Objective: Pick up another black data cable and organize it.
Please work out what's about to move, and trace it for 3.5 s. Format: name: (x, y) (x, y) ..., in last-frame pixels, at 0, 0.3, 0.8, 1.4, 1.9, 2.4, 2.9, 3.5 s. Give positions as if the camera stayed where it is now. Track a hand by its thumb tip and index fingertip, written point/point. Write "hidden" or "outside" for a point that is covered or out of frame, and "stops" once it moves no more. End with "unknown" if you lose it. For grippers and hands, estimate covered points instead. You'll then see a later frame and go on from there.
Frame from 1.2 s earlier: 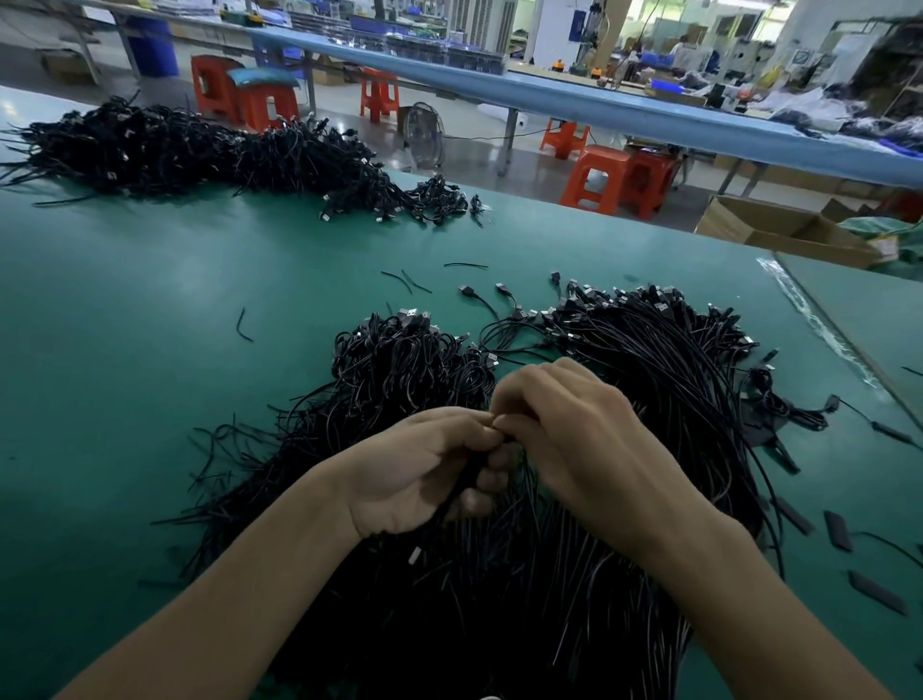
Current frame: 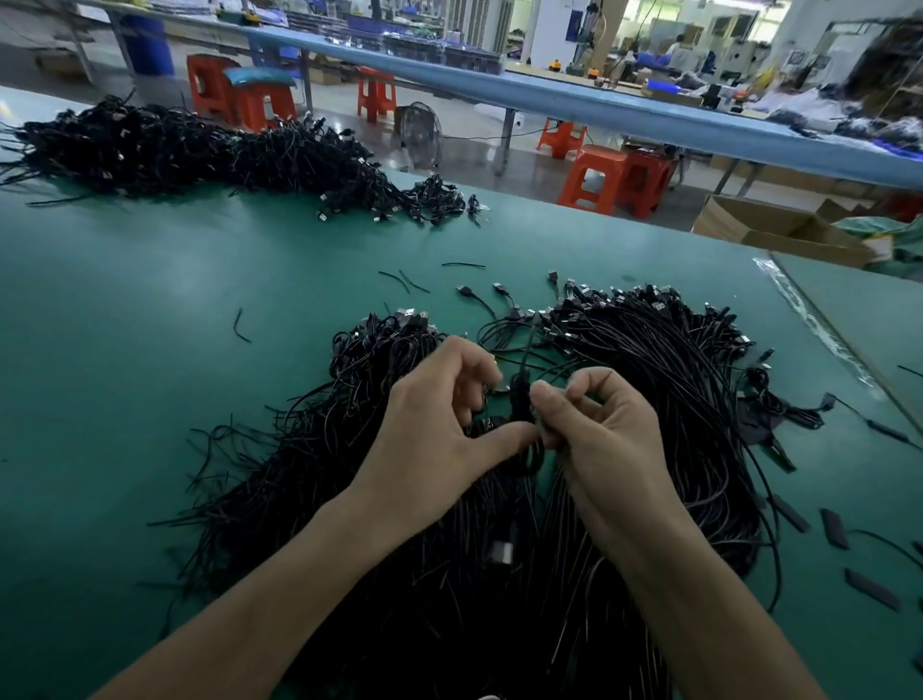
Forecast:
coiled black data cable: (522, 416) (500, 402) (507, 408) (494, 404) (496, 459) (541, 431) (491, 399) (498, 421)
left hand: (541, 429)/(503, 388) (503, 399)/(497, 400) (530, 437)/(523, 429) (499, 361)/(533, 379) (500, 464)/(548, 413) (541, 615)/(557, 432) (514, 405)/(522, 402) (494, 393)/(508, 391)
right hand: (534, 387)/(566, 397) (521, 408)/(542, 406) (531, 397)/(552, 400) (509, 416)/(528, 415) (535, 409)/(555, 411) (551, 394)/(583, 406) (505, 403)/(536, 415) (508, 417)/(528, 419)

